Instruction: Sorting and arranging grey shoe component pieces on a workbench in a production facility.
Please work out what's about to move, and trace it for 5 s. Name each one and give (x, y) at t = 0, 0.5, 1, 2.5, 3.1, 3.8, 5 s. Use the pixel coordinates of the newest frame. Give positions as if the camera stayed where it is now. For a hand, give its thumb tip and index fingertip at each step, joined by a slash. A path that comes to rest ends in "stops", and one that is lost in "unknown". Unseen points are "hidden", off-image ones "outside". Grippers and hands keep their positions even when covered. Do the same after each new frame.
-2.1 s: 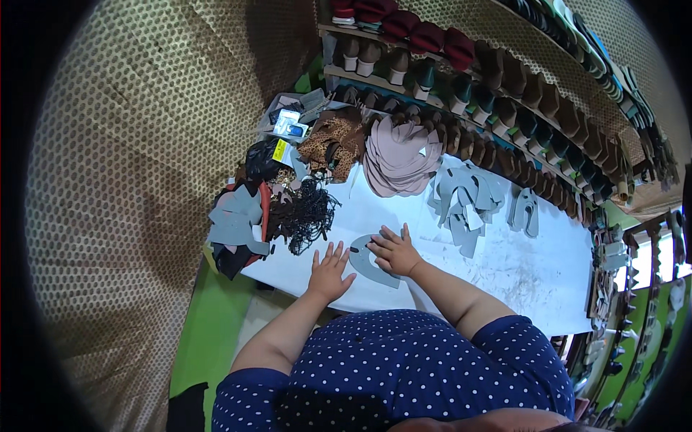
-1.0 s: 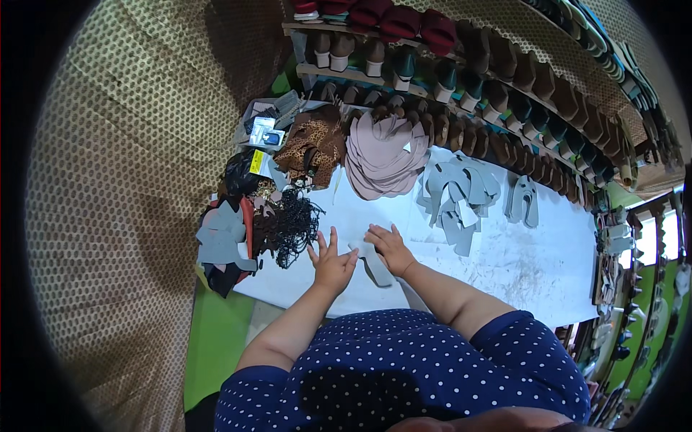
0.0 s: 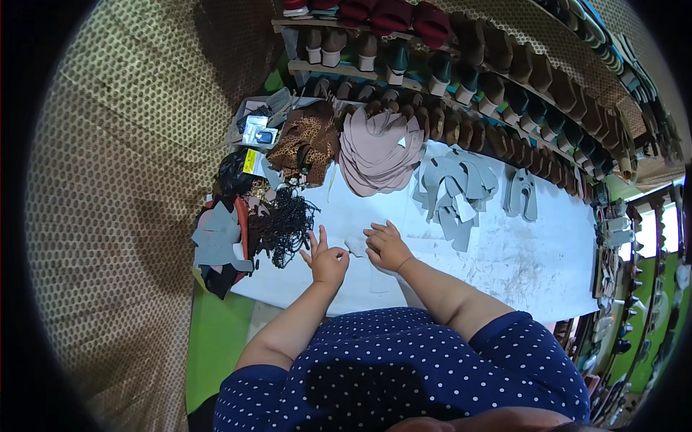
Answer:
right hand: (369, 252)/(370, 245) (370, 252)/(370, 243) (368, 253)/(371, 234) (365, 278)/(353, 263) (372, 278)/(369, 261) (391, 242)/(396, 236) (350, 260)/(351, 256)

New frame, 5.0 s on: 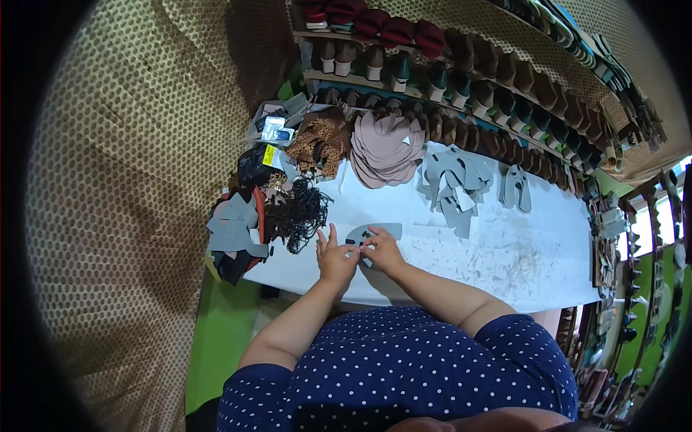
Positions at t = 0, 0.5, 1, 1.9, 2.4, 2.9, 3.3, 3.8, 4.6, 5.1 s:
grey U-shaped shoe upper piece: (365, 235) (361, 241) (365, 236) (375, 254) (370, 250) (366, 252) (365, 252) (361, 249) (361, 241) (362, 240)
left hand: (359, 252)/(357, 250) (354, 267)/(341, 242) (356, 257)/(352, 252) (355, 265)/(360, 258) (355, 253)/(355, 253) (352, 246)/(352, 250) (350, 248)/(351, 242) (353, 253)/(347, 254) (350, 261)/(352, 254) (352, 262)/(354, 258)
right hand: (360, 249)/(361, 246) (366, 256)/(367, 253) (366, 273)/(363, 256) (370, 274)/(368, 252) (368, 274)/(366, 260) (372, 268)/(366, 260) (372, 268)/(366, 258) (376, 259)/(382, 233) (386, 239)/(398, 219) (387, 239)/(399, 219)

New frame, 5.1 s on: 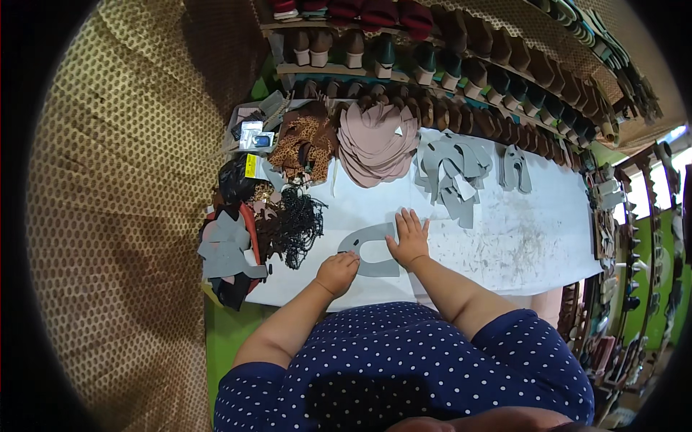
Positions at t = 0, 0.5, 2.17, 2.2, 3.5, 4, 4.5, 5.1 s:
left hand: (355, 267)/(357, 262) (358, 267)/(359, 264) (308, 272)/(284, 250) stops

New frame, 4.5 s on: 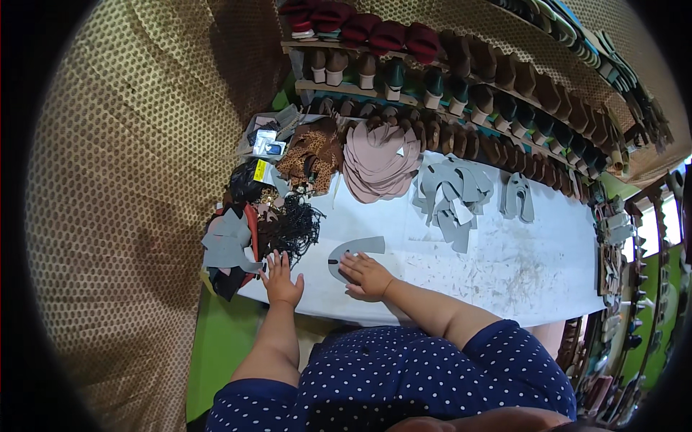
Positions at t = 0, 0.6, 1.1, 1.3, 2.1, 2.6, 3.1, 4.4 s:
right hand: (349, 289)/(343, 266) (347, 285)/(344, 251) (351, 286)/(343, 257) unknown

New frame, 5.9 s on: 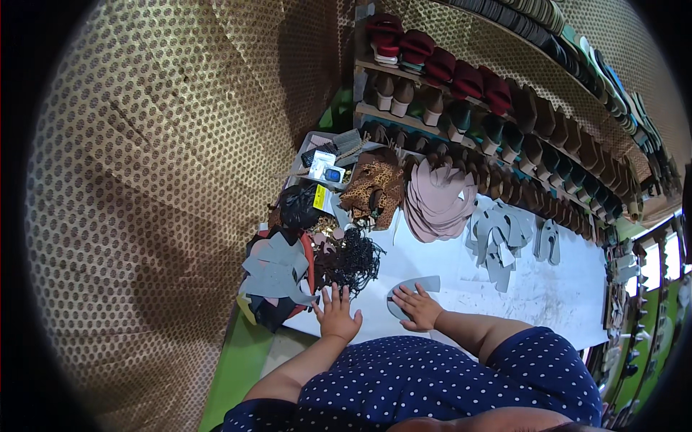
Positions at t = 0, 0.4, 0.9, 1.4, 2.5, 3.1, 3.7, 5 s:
grey U-shaped shoe upper piece: (401, 294) (401, 294) (401, 294) (411, 294) (571, 288) (545, 241) (545, 246) (549, 239)
right hand: (403, 322)/(395, 297) (402, 321)/(392, 297) (398, 317)/(390, 291) (397, 296)/(394, 292) (570, 281)/(568, 275) (544, 225)/(542, 221) (531, 231)/(540, 219) (520, 248)/(518, 244)

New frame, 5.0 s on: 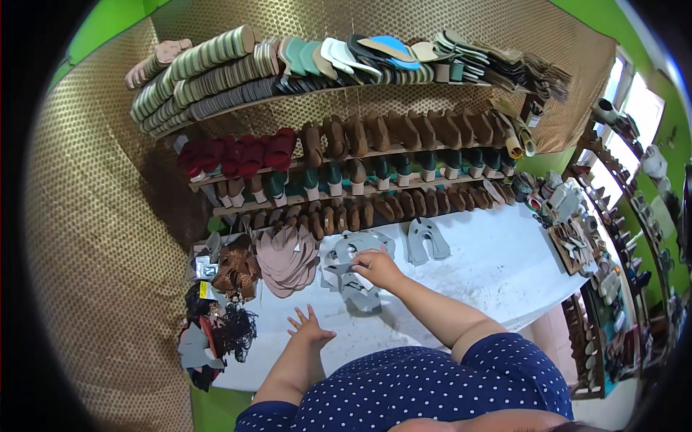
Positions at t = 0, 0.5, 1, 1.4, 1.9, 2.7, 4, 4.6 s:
grey U-shaped shoe upper piece: (348, 273) (351, 319) (340, 347) (330, 336) (298, 342) (291, 353) stops
left hand: (337, 338)/(306, 306) (341, 322)/(341, 303) (337, 335)/(333, 334) (315, 322)/(312, 320) (292, 344)/(279, 330) (295, 356)/(276, 337) (263, 365)/(238, 355) (262, 366)/(239, 355)
right hand: (354, 269)/(354, 266) (362, 314)/(362, 309) (365, 315)/(365, 304) (368, 314)/(368, 305) (362, 328)/(363, 319) (342, 351)/(343, 342) (224, 323)/(220, 323) (232, 318)/(229, 316)

